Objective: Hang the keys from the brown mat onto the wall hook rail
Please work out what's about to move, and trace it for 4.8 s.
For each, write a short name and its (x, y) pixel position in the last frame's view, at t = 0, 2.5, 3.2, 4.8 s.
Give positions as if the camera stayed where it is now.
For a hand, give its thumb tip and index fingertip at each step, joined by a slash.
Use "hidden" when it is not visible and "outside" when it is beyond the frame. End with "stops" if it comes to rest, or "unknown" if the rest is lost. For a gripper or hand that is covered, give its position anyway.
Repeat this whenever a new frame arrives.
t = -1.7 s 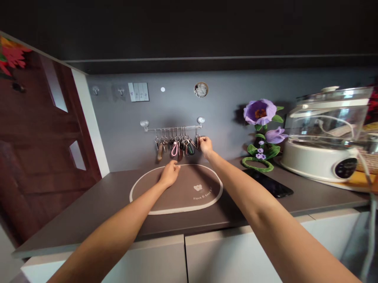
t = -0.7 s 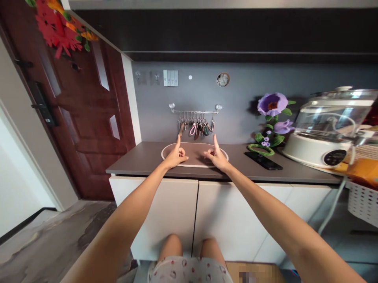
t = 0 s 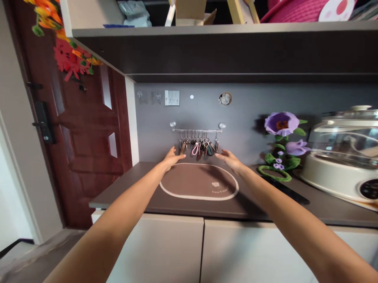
left hand: (185, 155)/(175, 146) (182, 161)/(183, 162) (178, 161)/(181, 154) (175, 156)/(175, 155)

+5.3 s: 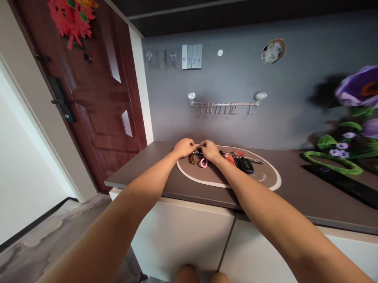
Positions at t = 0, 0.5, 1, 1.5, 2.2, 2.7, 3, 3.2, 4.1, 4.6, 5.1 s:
key ring with brown strap: (193, 157) (191, 155) (190, 145) (191, 147) (196, 130) (196, 122) (196, 123) (196, 125) stops
left hand: (197, 145)/(195, 148) (194, 143)/(195, 146) (192, 134)/(193, 136) (196, 134)/(195, 136) (186, 132)/(188, 135) (190, 134)/(192, 137) (190, 135)/(191, 138) (189, 135)/(191, 138) (194, 140)/(196, 139) (194, 151)/(197, 150) (193, 152)/(194, 153)
right hand: (203, 147)/(200, 145) (202, 147)/(199, 146) (201, 142)/(199, 138) (200, 137)/(199, 139) (205, 121)/(205, 122) (205, 112)/(203, 113) unknown

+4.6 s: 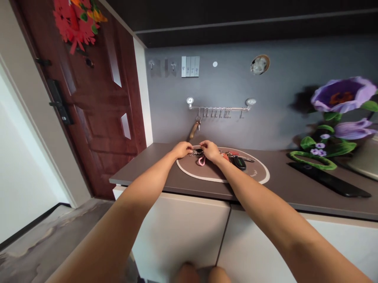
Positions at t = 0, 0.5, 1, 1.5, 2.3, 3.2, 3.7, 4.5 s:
silver keys on ring: (196, 153) (194, 153) (193, 149) (194, 145) (196, 143) (202, 140) (204, 125) (203, 122)
left hand: (192, 151)/(195, 150) (191, 152)/(192, 153) (190, 143)/(190, 146) (188, 136)/(189, 139) (189, 135)/(190, 137) (197, 146)/(198, 149) stops
right hand: (203, 147)/(199, 145) (202, 149)/(198, 147) (202, 149)/(198, 147) (200, 146)/(197, 142) (199, 139)/(197, 140) (205, 136)/(204, 138) (207, 118)/(205, 121) (207, 115)/(205, 118)

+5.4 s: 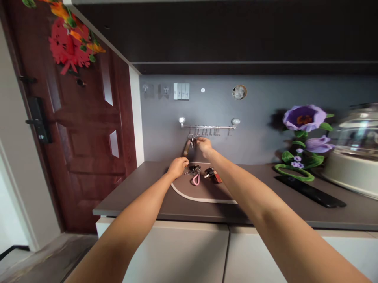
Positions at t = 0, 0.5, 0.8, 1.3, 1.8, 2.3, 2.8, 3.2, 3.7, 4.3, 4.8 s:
small silver key: hidden hidden (193, 168) (192, 167) (191, 163) (191, 163) (194, 162) (200, 156) (200, 140) stops
left hand: (187, 163)/(190, 166) (189, 168)/(195, 166) (191, 170)/(196, 170) (189, 165)/(190, 168) (189, 159)/(189, 160) (191, 158)/(190, 159) (193, 159)/(193, 159) (191, 162)/(193, 165) stops
right hand: (197, 141)/(196, 138) (200, 162)/(198, 157) (199, 166)/(196, 162) (198, 168)/(193, 164) (194, 161)/(192, 161) (193, 160)/(192, 163) (197, 158)/(196, 160) (201, 149)/(202, 151) (203, 134)/(202, 135) (202, 135)/(200, 136) (202, 139)/(200, 138)

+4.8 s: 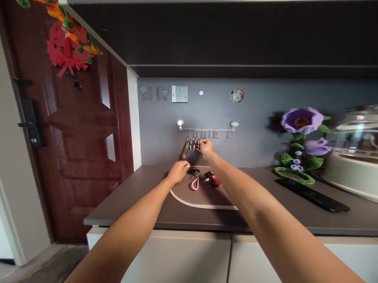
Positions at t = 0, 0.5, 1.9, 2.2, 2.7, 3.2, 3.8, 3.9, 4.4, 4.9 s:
black-headed key: (192, 171) (192, 171) (192, 171) (191, 173) (191, 168) (189, 164) (191, 163) (191, 163) (193, 163) (198, 159)
left hand: (189, 165)/(191, 169) (187, 165)/(189, 168) (189, 173)/(191, 173) (188, 171)/(190, 172) (186, 161)/(190, 162) (187, 157)/(189, 157) (187, 158)/(189, 157) (187, 157)/(189, 157) (189, 160)/(191, 161) (191, 164)/(192, 163)
right hand: (200, 142)/(199, 141) (199, 145)/(198, 142) (199, 167)/(196, 165) (198, 167)/(194, 165) (194, 166)/(192, 163) (191, 165)/(191, 166) (194, 162)/(192, 163) (194, 162)/(193, 163) (196, 158)/(196, 160) (200, 155)/(200, 157)

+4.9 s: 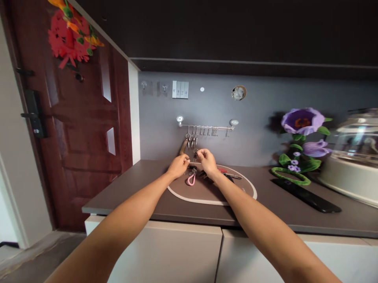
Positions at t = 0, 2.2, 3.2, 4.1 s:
black-headed key: (196, 156) (199, 142) stops
dark key on ring: (194, 171) (194, 171) (194, 171) (196, 163)
right hand: (198, 152)/(198, 153) (200, 142)/(199, 141) (201, 160)/(198, 160) (202, 163)/(199, 164)

